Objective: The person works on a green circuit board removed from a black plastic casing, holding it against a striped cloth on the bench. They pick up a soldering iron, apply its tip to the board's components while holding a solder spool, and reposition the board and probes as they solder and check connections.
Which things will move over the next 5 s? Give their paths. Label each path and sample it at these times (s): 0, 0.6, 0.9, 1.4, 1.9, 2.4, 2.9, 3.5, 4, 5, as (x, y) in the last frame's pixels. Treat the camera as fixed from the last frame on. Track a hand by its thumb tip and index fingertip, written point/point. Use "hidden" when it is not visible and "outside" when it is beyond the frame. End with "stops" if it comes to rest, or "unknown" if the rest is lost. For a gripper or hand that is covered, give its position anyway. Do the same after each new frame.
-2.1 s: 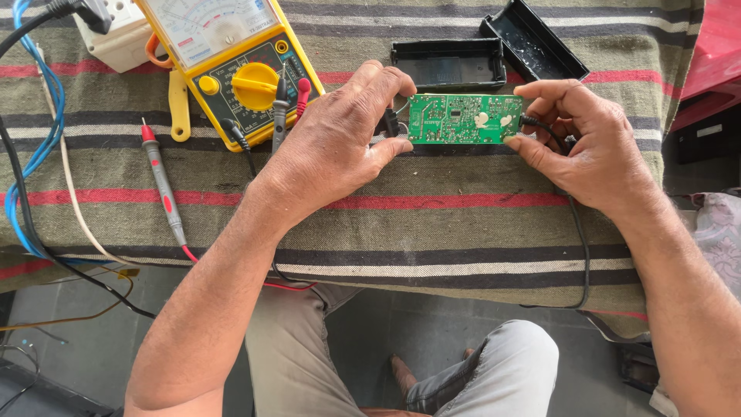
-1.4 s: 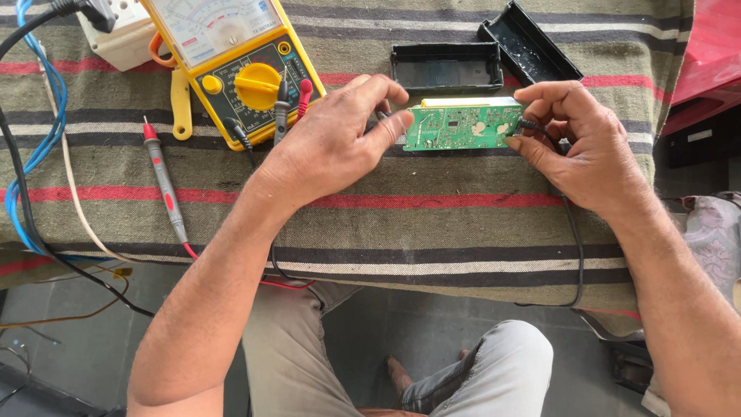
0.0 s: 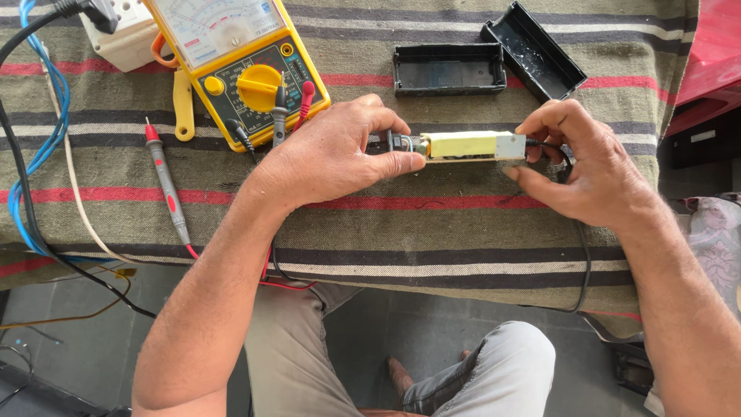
green circuit board: (467, 147) (473, 144) (465, 147) (469, 144) (467, 134) (484, 130) (486, 129) (496, 129) (499, 132) (500, 144)
left hand: (419, 169)/(401, 137) (440, 172)/(429, 129) (419, 176)/(414, 129) (420, 166)/(416, 118) (411, 150)/(410, 102) (432, 139)/(431, 94) (437, 140)/(437, 95) (455, 150)/(455, 107) (454, 152)/(452, 115) (453, 160)/(452, 129)
right hand: (512, 170)/(528, 133) (510, 173)/(510, 125) (509, 179)/(514, 130) (510, 175)/(524, 128) (509, 163)/(534, 120) (518, 157)/(546, 126) (520, 154)/(548, 121) (521, 157)/(544, 107) (523, 162)/(521, 125) (528, 171)/(533, 141)

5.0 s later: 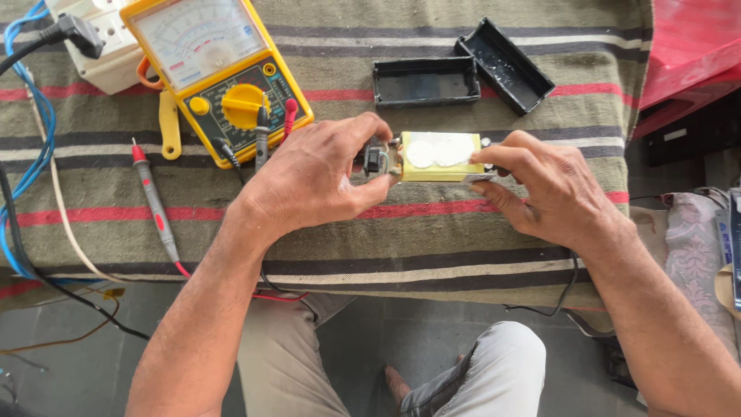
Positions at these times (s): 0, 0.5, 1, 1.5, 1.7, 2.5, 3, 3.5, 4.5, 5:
green circuit board: (440, 156) (447, 155) (438, 155) (441, 163) (441, 167) (448, 159) (456, 141) (437, 124) (444, 109) (446, 140)
left hand: (385, 179)/(382, 141) (391, 178)/(388, 140) (388, 177)/(376, 146) (387, 185)/(374, 160) (386, 173)/(374, 163) (388, 149)/(363, 167) (399, 130)/(387, 139) (381, 108)/(364, 115) unknown
right hand: (478, 187)/(479, 152) (481, 185)/(483, 149) (475, 184)/(479, 144) (482, 177)/(479, 146) (491, 157)/(483, 141) (501, 140)/(482, 124) (500, 146)/(491, 112) (478, 122)/(475, 92) (499, 107)/(501, 85) (524, 93)/(515, 87)

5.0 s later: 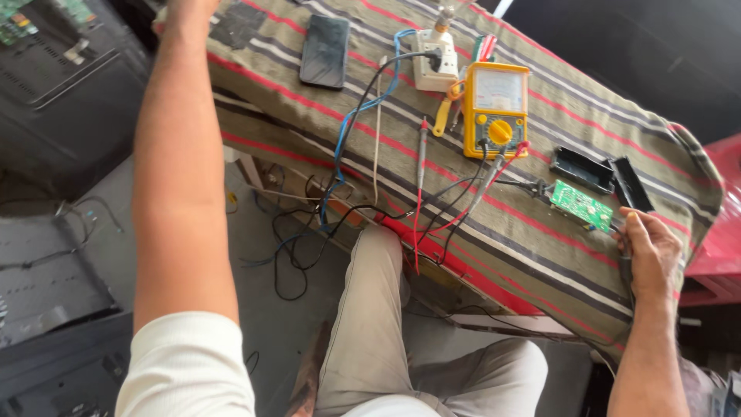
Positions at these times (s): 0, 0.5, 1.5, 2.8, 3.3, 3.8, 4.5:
yellow soldering iron: hidden hidden (518, 262) (536, 265) (551, 277) (693, 352) outside
yellow analog multimeter: (497, 111) (497, 111) (497, 111) (430, 101) (440, 106) stops
small red and white solder pack: hidden hidden hidden (500, 104) (500, 104) (530, 122) (575, 150)
right hand: (630, 212)/(622, 208) (657, 217)/(662, 211) (497, 257)/(507, 250) (515, 264)/(526, 255) (528, 280)/(548, 267) (684, 383)/(665, 337) outside

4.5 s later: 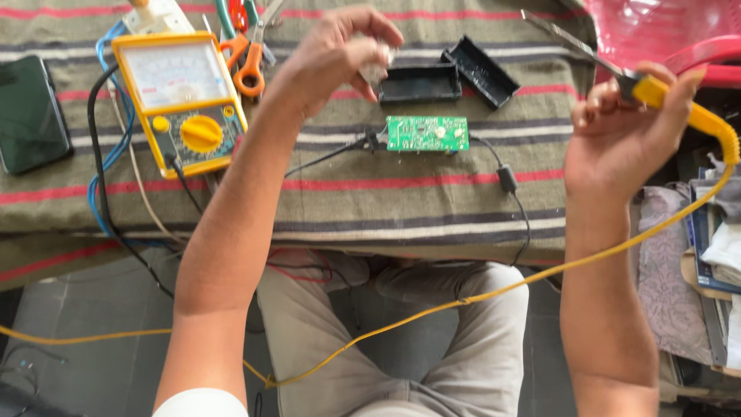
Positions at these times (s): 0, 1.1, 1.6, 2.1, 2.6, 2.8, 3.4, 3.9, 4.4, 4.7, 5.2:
yellow soldering iron: (651, 90) (566, 52) (558, 53) (548, 54) stops
small red and white solder pack: (375, 60) (384, 71) (377, 65) (382, 69) (386, 72) stops
left hand: (383, 52)/(394, 43) (403, 64)/(411, 58) (410, 69)/(416, 50) (411, 76)/(412, 42) (412, 79)/(413, 45) (416, 79)/(415, 45) (414, 81)/(415, 47) stops
right hand: (693, 97)/(635, 90) (587, 24)/(560, 45) (578, 28)/(552, 47) (572, 27)/(543, 50) (572, 27)/(543, 53) (571, 27)/(542, 53) stops

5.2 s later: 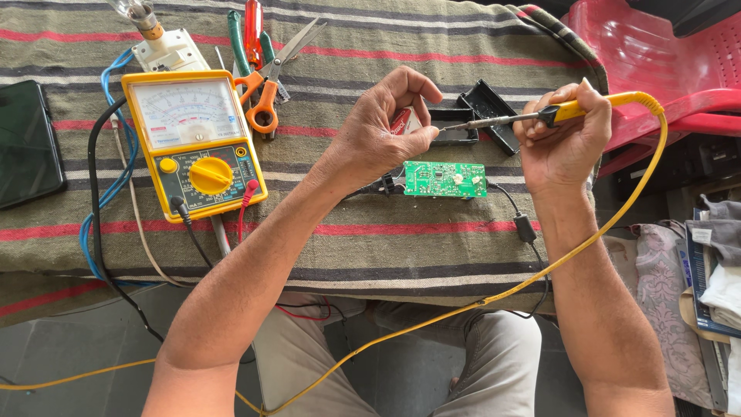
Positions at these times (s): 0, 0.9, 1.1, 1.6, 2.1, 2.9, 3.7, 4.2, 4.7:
yellow soldering iron: (564, 111) (547, 98) (519, 125) (489, 147) (491, 141) (592, 102) (572, 101) stops
small red and white solder pack: (405, 123) (396, 107) (412, 122) (421, 135) (413, 132) (389, 106) (404, 120) stops
left hand: (434, 134)/(437, 102) (426, 115)/(422, 85) (440, 135)/(436, 104) (456, 157)/(447, 122) (447, 148)/(442, 140) (427, 108)/(431, 103) (440, 122)/(435, 120) stops
right hand: (590, 85)/(558, 109) (560, 92)/(555, 81) (489, 119)/(491, 110) (452, 147)/(453, 136) (456, 142)/(457, 134) (639, 84)/(633, 53) (605, 81)/(583, 62) stops

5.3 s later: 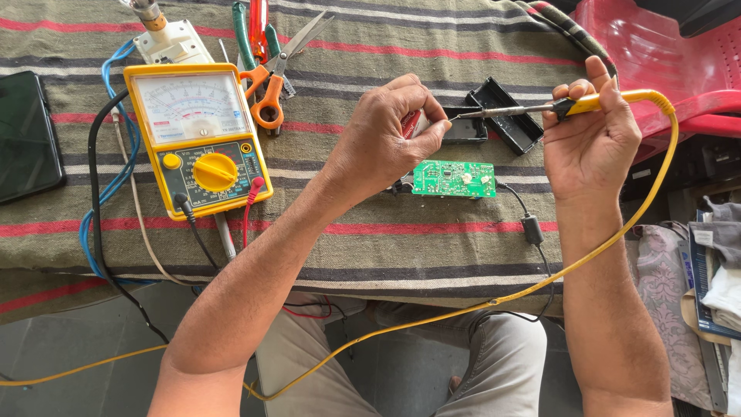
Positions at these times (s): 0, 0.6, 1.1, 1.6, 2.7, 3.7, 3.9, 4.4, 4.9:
yellow soldering iron: (580, 104) (578, 105) (576, 105) (621, 131) (621, 401) (583, 80) (585, 82) (584, 87) (582, 88)
small red and white solder pack: (415, 124) (413, 126) (413, 126) (397, 116) hidden (448, 80) (440, 93) (442, 101) (444, 101)
left hand: (444, 127)/(437, 131) (441, 127)/(430, 133) (441, 129)/(431, 135) (426, 116)/(414, 119) (393, 110)/(386, 109) (483, 86)/(474, 89) (474, 98)/(466, 102) (481, 107)/(463, 111) (483, 109)/(463, 111)
right hand: (614, 83)/(593, 61) (612, 83)/(595, 60) (613, 84)/(597, 59) (670, 133)/(643, 115) outside/(639, 396) (617, 55)/(588, 49) (615, 58)/(588, 52) (615, 65)/(586, 60) (612, 66)/(584, 61)

